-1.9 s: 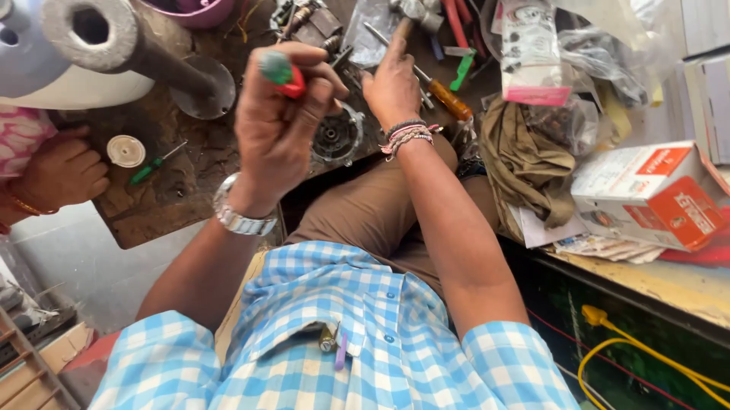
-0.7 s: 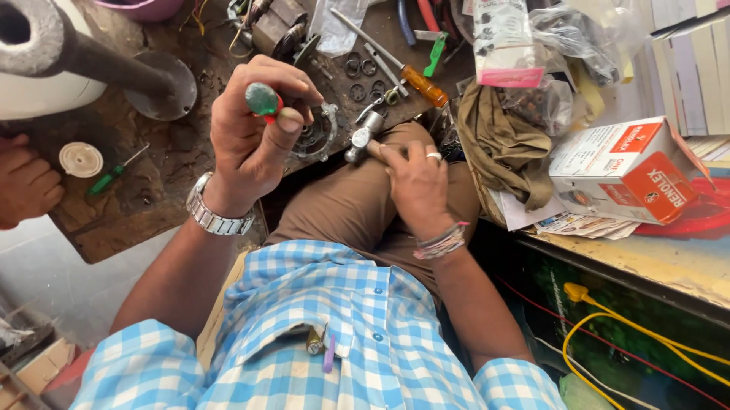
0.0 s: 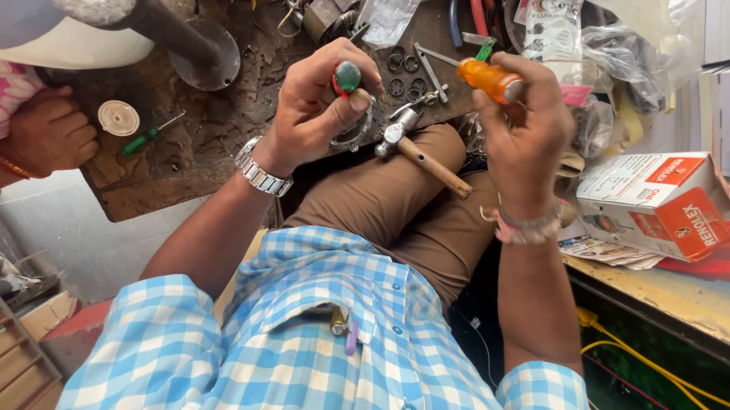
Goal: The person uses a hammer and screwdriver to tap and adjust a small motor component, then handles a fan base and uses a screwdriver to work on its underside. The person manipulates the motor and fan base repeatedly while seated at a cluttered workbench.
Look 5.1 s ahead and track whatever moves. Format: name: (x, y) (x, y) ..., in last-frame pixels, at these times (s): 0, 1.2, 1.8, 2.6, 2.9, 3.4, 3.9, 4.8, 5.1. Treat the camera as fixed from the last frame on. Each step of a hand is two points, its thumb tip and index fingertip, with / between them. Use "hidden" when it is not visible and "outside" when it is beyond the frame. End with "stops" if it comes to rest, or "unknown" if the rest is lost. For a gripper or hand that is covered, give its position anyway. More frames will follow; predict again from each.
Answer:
ball-peen hammer with wooden handle: (417, 156) (417, 156) (417, 156) hidden hidden (399, 135) (496, 108) (430, 134) (437, 131)
red and green screwdriver: (343, 84) (349, 102) (372, 106) (355, 105) (358, 112) (355, 109) (352, 103) (345, 107) (345, 103)
orange-handled screwdriver: (479, 74) (395, 130) (404, 131) (385, 124) (380, 125) (380, 116) (375, 111) (370, 123) (370, 106)
left hand: (368, 102)/(375, 87) (371, 121)/(380, 99) (399, 125)/(394, 91) (375, 127)/(388, 76) (369, 135)/(385, 103) (363, 131)/(384, 99) (355, 130)/(377, 95) (353, 129)/(368, 105) (351, 125)/(370, 91)
right hand: (480, 100)/(503, 74) (392, 149)/(395, 110) (399, 146)/(398, 106) (370, 138)/(367, 84) (352, 165)/(364, 62) (421, 161)/(421, 141) (498, 186)/(542, 127) (439, 201)/(460, 138) (462, 206)/(489, 144)

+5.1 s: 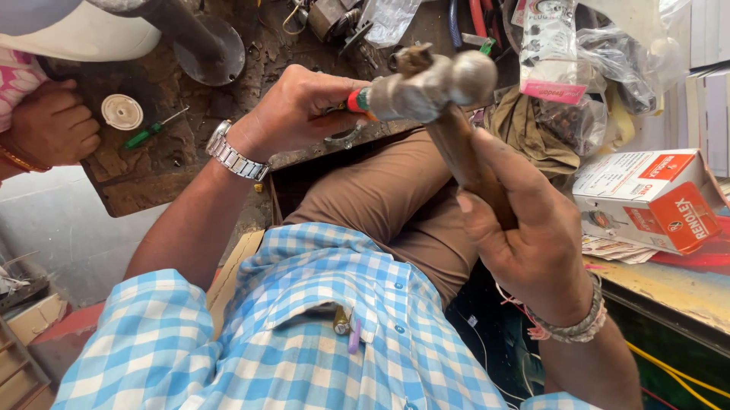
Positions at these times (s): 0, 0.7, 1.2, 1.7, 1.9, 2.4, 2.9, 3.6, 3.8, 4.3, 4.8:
ball-peen hammer with wooden handle: (447, 123) (466, 76) (460, 42) (480, 31) (480, 31) (470, 32) (499, 44) (482, 131) hidden hidden hidden
red and green screwdriver: (356, 102) (348, 58) (364, 76) (353, 47) (343, 45) (331, 71) (344, 87) (351, 103) (353, 100) (355, 97) (346, 96)
orange-handled screwdriver: (381, 104) (382, 56) (394, 79) (429, 70) (443, 27) hidden hidden (444, 19) stops
left hand: (361, 123)/(380, 91) (377, 78)/(382, 38) (382, 94)/(397, 49) (394, 75)/(391, 29) (380, 67)/(374, 45) (358, 85)/(339, 67) (359, 101)/(351, 76) (359, 112)/(361, 92) (359, 111)/(366, 88) (362, 112)/(366, 90) (361, 111)/(362, 94)
right hand: (469, 199)/(496, 137) (470, 121)/(475, 83) (450, 103)/(465, 54) (432, 101)/(428, 89) (447, 70)/(447, 69) (472, 80)/(475, 41) (479, 79)/(502, 36) (461, 189)/(502, 124) (449, 214)/(486, 149) (458, 187)/(484, 134) (437, 195)/(448, 129)

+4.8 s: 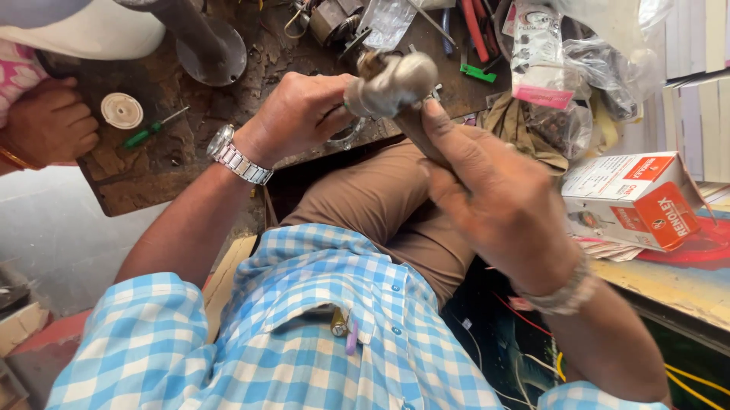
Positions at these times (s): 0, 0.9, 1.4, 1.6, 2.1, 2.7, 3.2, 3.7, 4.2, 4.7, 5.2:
ball-peen hammer with wooden handle: (405, 108) (486, 147) (495, 139) (485, 133) (422, 130) (485, 138) (505, 142) (526, 168) (556, 196) (482, 164) (499, 158)
red and green screwdriver: (347, 97) (331, 93) (339, 102) (348, 109) (351, 110) (346, 100) (348, 107) (367, 125) (353, 115) (348, 117) (346, 120)
left hand: (360, 111)/(362, 96) (345, 110)/(339, 95) (347, 118)/(346, 108) (354, 121)/(356, 106) (360, 124)/(360, 110) (354, 117)/(358, 99) (351, 119)/(352, 102) (357, 138)/(361, 123) (345, 130)/(348, 119) (351, 135)/(361, 118) (345, 135)/(360, 120)
right hand: (433, 179)/(443, 118) (488, 207)/(527, 158) (492, 202)/(531, 154) (489, 199)/(526, 148) (438, 178)/(438, 126) (483, 194)/(522, 141) (499, 195)/(539, 144) (514, 218)/(555, 179) (456, 192)/(481, 145) (476, 209)/(514, 165) (491, 206)/(533, 160)

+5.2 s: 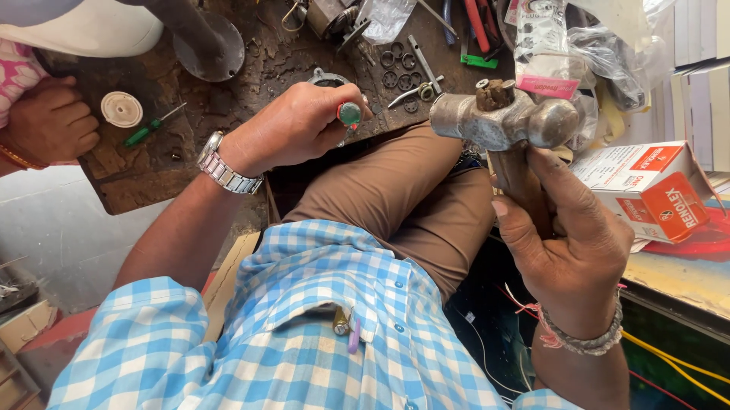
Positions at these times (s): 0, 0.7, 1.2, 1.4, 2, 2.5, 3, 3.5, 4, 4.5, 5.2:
ball-peen hammer with wooden handle: (509, 148) (447, 151) (486, 149) (492, 149) (585, 235) (566, 141) (489, 16) outside stops
red and green screwdriver: (347, 114) (363, 119) (350, 109) (350, 105) (352, 113) (428, 99) (454, 31) outside stops
round metal motor end cover: (334, 102) (334, 102) (334, 102) (334, 102) (334, 102) (334, 102) (334, 102) (358, 62) (454, 2) (473, 5) (488, 16)
left hand: (346, 129)/(361, 113) (369, 133)/(366, 118) (355, 115)/(360, 102) (355, 114)/(355, 102) (355, 116)/(355, 108) (394, 105)/(402, 93) (426, 21)/(432, 10) (319, 139)/(303, 63) (346, 43)/(345, 12) (321, 108)/(326, 97) (400, 2)/outside
right hand: (498, 201)/(543, 151) (450, 196)/(467, 157) (483, 198)/(518, 151) (487, 203)/(524, 156) (470, 207)/(515, 165) (514, 186)/(545, 143) (462, 70)/(461, 39) (368, 112)/(345, 90) (447, 70)/(434, 69) (462, 69)/(446, 71) (472, 68)/(458, 64)

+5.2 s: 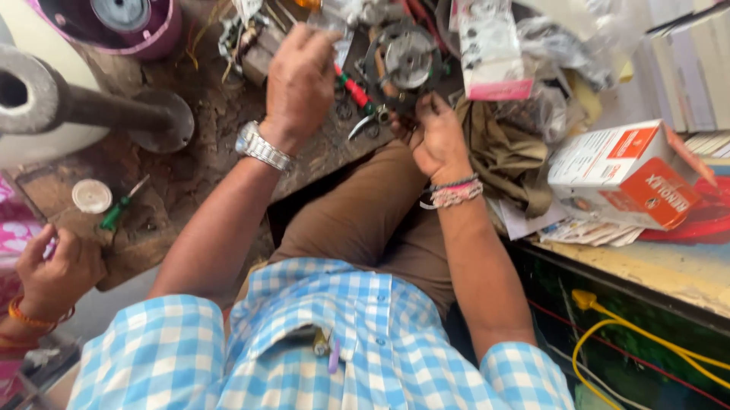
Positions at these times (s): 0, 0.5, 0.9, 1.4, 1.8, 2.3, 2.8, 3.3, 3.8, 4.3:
round metal motor end cover: (406, 60) (378, 73) (377, 74) (364, 100) (360, 108) (290, 156) (295, 153) stops
left hand: (330, 54)/(336, 37) (349, 93)/(325, 40) (360, 103)/(329, 35) (319, 104)/(334, 51) (321, 121)/(331, 61) (281, 157)/(265, 131) (278, 156)/(268, 129) (300, 179)/(251, 119) (315, 192)/(263, 129) (313, 188)/(260, 128)
right hand: (422, 91)/(409, 88) (410, 105)/(391, 92) (409, 111)/(389, 93) (391, 141)/(382, 130) (387, 150)/(376, 141) (340, 170)/(324, 151) (309, 170)/(314, 142) (323, 90)/(324, 75) (275, 2)/outside (291, 8)/(303, 0)

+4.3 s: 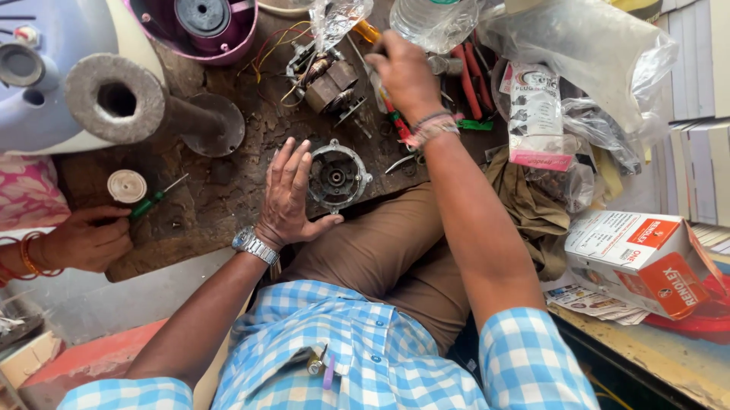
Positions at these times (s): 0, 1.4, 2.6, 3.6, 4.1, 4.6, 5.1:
round metal motor end cover: (335, 178) (336, 174) (380, 203) (425, 214) (366, 197) (381, 189) (388, 209)
small electric motor with wires: (328, 85) (328, 85) (329, 84) (324, 158) (340, 163) (344, 159) (347, 166)
left hand: (342, 219)/(309, 155) (361, 181)/(353, 180) (370, 86)/(319, 19) (299, 136)/(322, 135) (324, 148)/(328, 127) (319, 148)/(328, 128) (317, 154)/(326, 133)
right hand: (361, 49)/(374, 44) (371, 187)/(384, 161) (398, 224)/(382, 189) (384, 253)/(470, 190) (348, 235)/(388, 173) (357, 216)/(409, 168) (391, 233)/(423, 192)

